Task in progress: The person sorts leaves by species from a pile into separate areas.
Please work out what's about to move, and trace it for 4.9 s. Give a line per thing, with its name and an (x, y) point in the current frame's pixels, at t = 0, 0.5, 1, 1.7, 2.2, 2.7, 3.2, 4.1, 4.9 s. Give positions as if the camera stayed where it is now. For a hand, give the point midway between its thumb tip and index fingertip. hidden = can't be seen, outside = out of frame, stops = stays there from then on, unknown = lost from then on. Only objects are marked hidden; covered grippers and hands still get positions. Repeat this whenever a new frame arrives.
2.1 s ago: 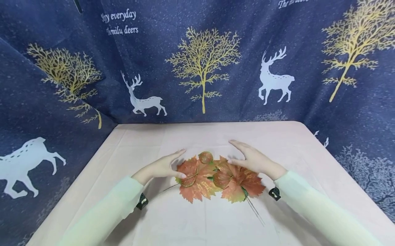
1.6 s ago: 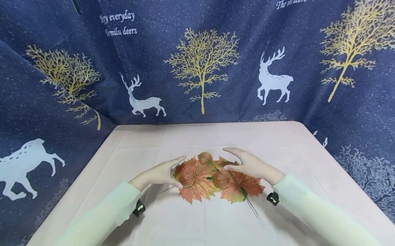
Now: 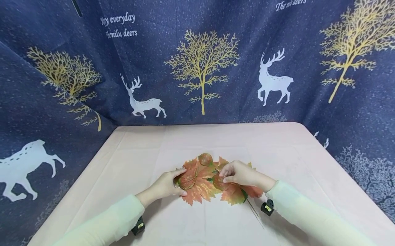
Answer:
small orange-green oval leaf: (220, 182) (220, 182) (219, 175) (227, 159) (234, 150) (241, 145) (249, 137) (272, 134) (275, 140)
right hand: (221, 181) (221, 181) (222, 175) (229, 157) (236, 150) (243, 145) (251, 137) (275, 134) (278, 139)

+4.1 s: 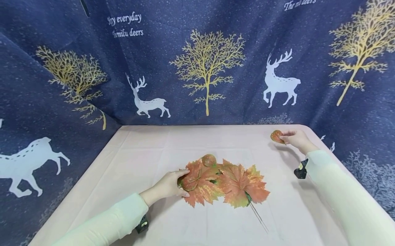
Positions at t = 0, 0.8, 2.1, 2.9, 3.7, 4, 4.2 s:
right hand: (281, 136) (284, 142) (283, 135) (269, 133) (247, 134) (240, 136) (237, 136)

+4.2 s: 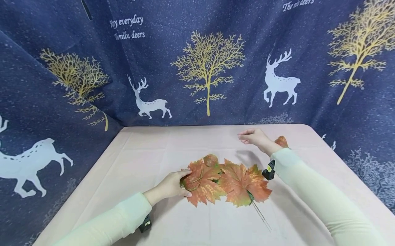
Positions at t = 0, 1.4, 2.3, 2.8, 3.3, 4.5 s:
small orange-green oval leaf: (210, 161) (210, 161) (212, 160) (214, 158) (223, 154) (249, 139)
right hand: (238, 136) (215, 152) (214, 156) (217, 153) (226, 150) (253, 135)

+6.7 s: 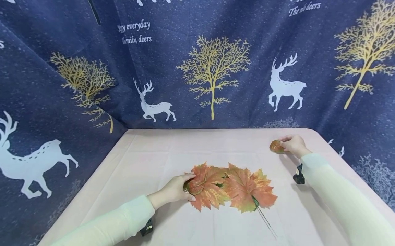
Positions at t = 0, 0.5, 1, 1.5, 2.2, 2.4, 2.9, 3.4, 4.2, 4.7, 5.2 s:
right hand: (281, 143) (282, 144) (283, 140) (278, 138) (265, 137) (261, 137) (254, 138) (248, 138) (239, 138) (227, 141) (217, 151)

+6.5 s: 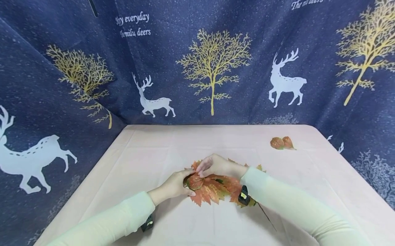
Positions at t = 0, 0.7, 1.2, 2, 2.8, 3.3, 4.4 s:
small reddish-orange oval leaf: (195, 182) (195, 182) (198, 178) (204, 165) (223, 151) (235, 145) (257, 140)
right hand: (197, 175) (197, 179) (200, 174) (208, 163) (225, 150) (237, 144) (259, 138)

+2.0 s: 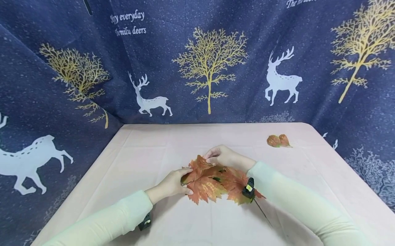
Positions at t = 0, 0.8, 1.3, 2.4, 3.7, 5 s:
small reddish-orange oval leaf: (201, 164) (220, 150) (232, 143) (254, 138) (260, 140) (262, 141)
right hand: (205, 161) (222, 148) (233, 142) (255, 136) (262, 139) (269, 138)

